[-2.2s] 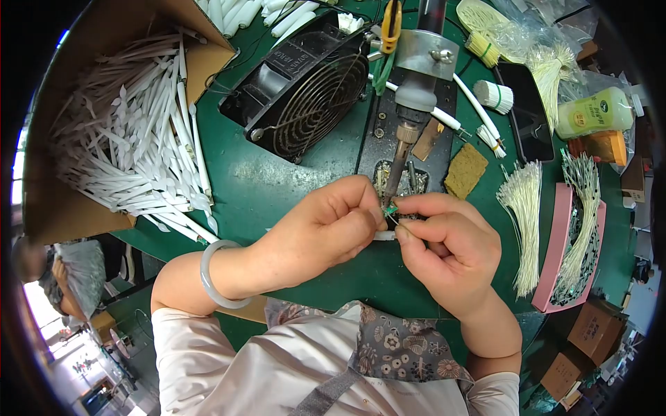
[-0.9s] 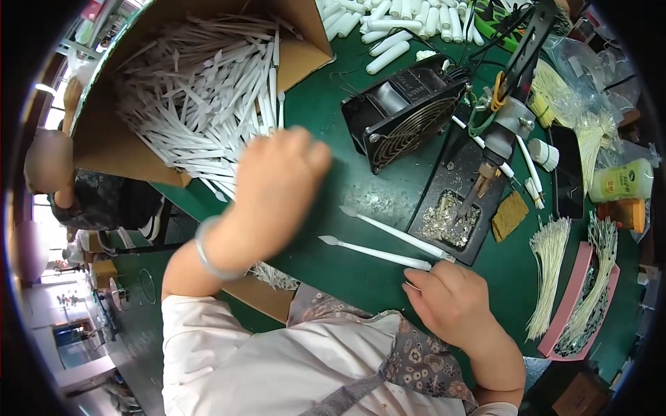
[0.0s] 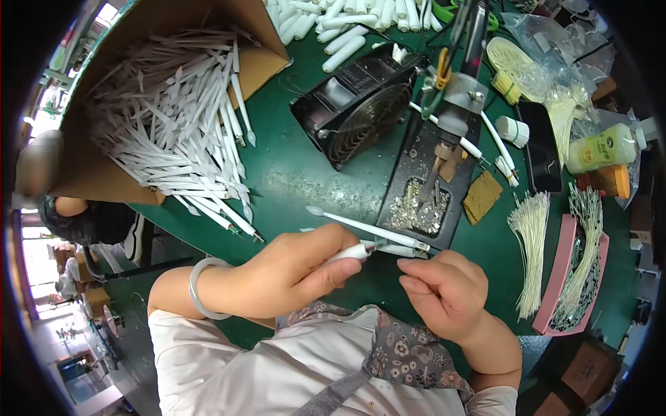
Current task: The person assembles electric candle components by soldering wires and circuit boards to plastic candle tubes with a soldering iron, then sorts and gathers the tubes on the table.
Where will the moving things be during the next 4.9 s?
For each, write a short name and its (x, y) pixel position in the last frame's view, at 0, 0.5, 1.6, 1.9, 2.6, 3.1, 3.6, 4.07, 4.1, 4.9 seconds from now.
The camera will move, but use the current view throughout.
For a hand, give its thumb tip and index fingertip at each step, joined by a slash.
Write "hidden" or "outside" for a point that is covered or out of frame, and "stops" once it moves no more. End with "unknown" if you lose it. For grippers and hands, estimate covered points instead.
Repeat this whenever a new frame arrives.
white candle tube with circuit board: (349, 254) (381, 263) (405, 253) (405, 251) (404, 252) (413, 239) (377, 276) (408, 254) (409, 255) (408, 232)
thin solder wire: hidden hidden (421, 281) (403, 271) (419, 270) (424, 257) (410, 273) (408, 285) (408, 285) (424, 254)
left hand: (352, 265)/(358, 253) (384, 273)/(392, 263) (393, 260)/(390, 266) (394, 259)/(389, 265) (396, 258)/(391, 265) (401, 245)/(400, 258) (391, 248)/(397, 257) (396, 262)/(393, 267) (396, 262)/(393, 268) (400, 238)/(396, 246)
right hand: (400, 283)/(403, 264) (407, 276)/(409, 254) (407, 273)/(410, 261) (408, 267)/(411, 254) (408, 258)/(417, 250) (413, 249)/(423, 235) (414, 264)/(408, 247) (407, 267)/(412, 257) (408, 267)/(412, 257) (421, 260)/(431, 244)

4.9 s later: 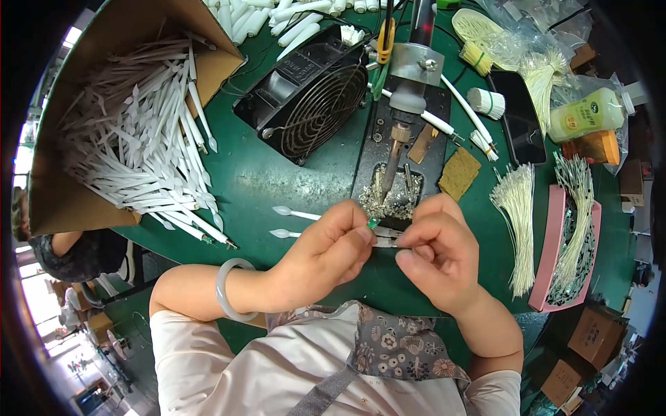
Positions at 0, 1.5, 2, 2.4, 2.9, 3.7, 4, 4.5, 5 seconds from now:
white candle tube with circuit board: (370, 227) (378, 203) (378, 220) (379, 223) (360, 232) (354, 238) (369, 227) (347, 245) (345, 270)
thin solder wire: (395, 246) (388, 211) (396, 217) (400, 221) (386, 219) (390, 217) (391, 219) (392, 219) (385, 263)
left hand: (367, 232)/(364, 240) (373, 209)/(371, 220) (371, 229)/(368, 234) (373, 232)/(368, 235) (366, 213)/(367, 224) (370, 214)/(370, 220) (372, 213)/(373, 222) (368, 209)/(372, 222) (365, 238)/(370, 243)
right hand: (393, 253)/(402, 236) (391, 218)/(402, 215) (397, 226)/(407, 215) (398, 228)/(405, 217) (395, 230)/(401, 222) (399, 228)/(407, 222) (400, 228)/(408, 223) (402, 227)/(410, 222) (390, 256)/(385, 241)

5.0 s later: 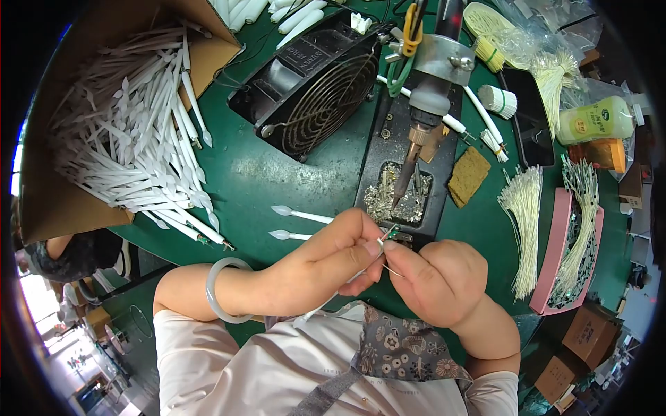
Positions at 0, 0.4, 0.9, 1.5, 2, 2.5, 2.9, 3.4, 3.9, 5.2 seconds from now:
white candle tube with circuit board: (352, 279) (372, 258) (376, 254) (375, 249) (354, 256) (383, 225) (355, 253) (353, 252) hidden (389, 230)
thin solder wire: (393, 271) (392, 274) (393, 276) (395, 271) (398, 251) (394, 235) (398, 225) (401, 220) (400, 219) (411, 224)
left hand: (374, 246)/(378, 250) (372, 265)/(376, 262) (370, 255)/(382, 258) (371, 250)/(377, 249) (370, 223)/(372, 238) (375, 228)/(377, 235) (378, 209)/(379, 224) (381, 210)/(382, 220) unknown
right hand: (398, 262)/(396, 250) (403, 268)/(393, 248) (407, 270)/(395, 247) (399, 263)/(397, 251) (403, 256)/(410, 246) (404, 241)/(412, 237) (409, 232)/(416, 229) (412, 228)/(418, 225) (411, 229)/(419, 225) (415, 235)/(425, 226)

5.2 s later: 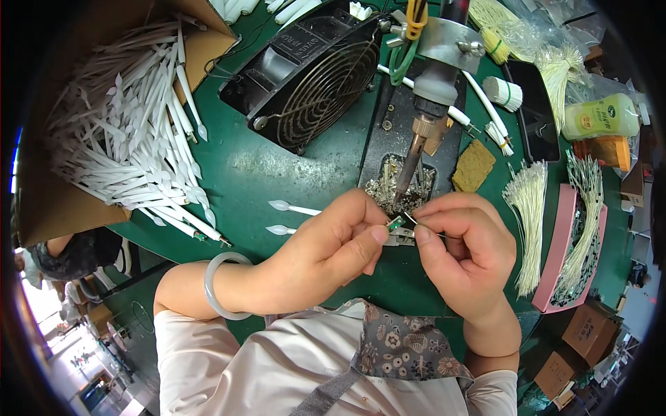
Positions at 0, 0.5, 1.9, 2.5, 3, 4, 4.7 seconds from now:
white candle tube with circuit board: (391, 227) (374, 245) (376, 226) (376, 227) (387, 221) (342, 247) (283, 265)
thin solder wire: (414, 220) (406, 228) (404, 216) (406, 213) (404, 222) (488, 187) hidden
yellow-brown scouring pad: (472, 166) (472, 166) (472, 166) (472, 166) (472, 166) (452, 162) (415, 197)
left hand: (384, 230)/(381, 232) (378, 231)/(380, 237) (381, 217)/(376, 218) (385, 213)/(374, 221) (375, 229)/(375, 235) (360, 269)/(386, 245) (371, 301)/(384, 291)
right hand: (418, 233)/(428, 223) (409, 238)/(419, 229) (411, 228)/(420, 220) (414, 225)/(419, 218) (414, 233)/(419, 228) (467, 182)/(472, 174) (419, 248)/(418, 224)

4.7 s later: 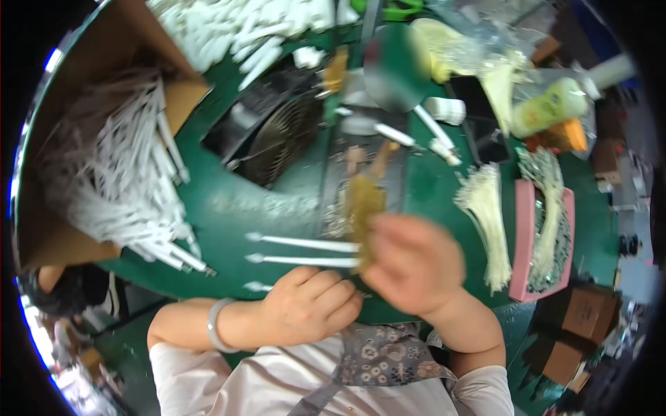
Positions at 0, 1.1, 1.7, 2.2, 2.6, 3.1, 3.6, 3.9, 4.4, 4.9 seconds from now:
white candle tube with circuit board: (262, 287) (300, 263) stops
thin solder wire: hidden (415, 226) (438, 304) (446, 340) (439, 328) (429, 326) hidden hidden hidden hidden
left hand: (341, 308)/(350, 298) (342, 298)/(362, 279) (372, 335)/(376, 329) (448, 353)/(431, 342) (436, 318)/(452, 295) (426, 315)/(450, 301) (418, 328)/(443, 304) (426, 328)/(438, 309) (426, 331)/(449, 303) (424, 326)/(452, 300)
right hand: (370, 253)/(364, 233) (420, 228)/(420, 211) (320, 395)/(319, 384) outside outside/(395, 411) (490, 382)/(488, 375) (445, 355)/(443, 341) (443, 364)/(446, 352) (438, 340)/(439, 332) (479, 359)/(487, 336)

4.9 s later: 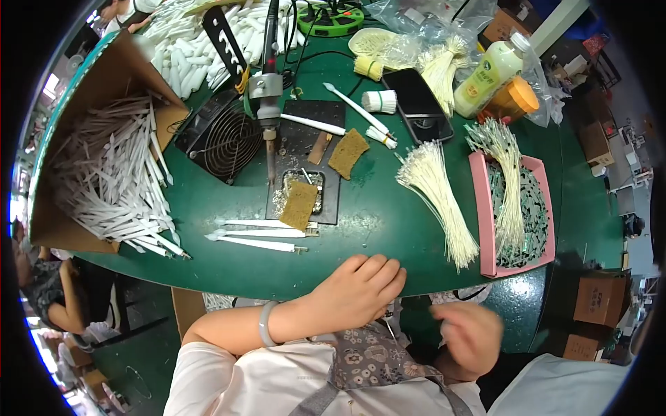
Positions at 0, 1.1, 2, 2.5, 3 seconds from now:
thin solder wire: hidden hidden hidden (285, 291) (294, 260)
white candle tube with circuit board: hidden hidden hidden (150, 148) (158, 172)
left hand: (379, 303)/(402, 272) (354, 303)/(383, 274) (139, 203)/(139, 193) (165, 170)/(159, 165) (154, 192)/(151, 175)
right hand: (439, 333)/(442, 305) (389, 315)/(384, 304) (317, 232)/(313, 226) (284, 263)/(282, 253) (312, 232)/(294, 213)

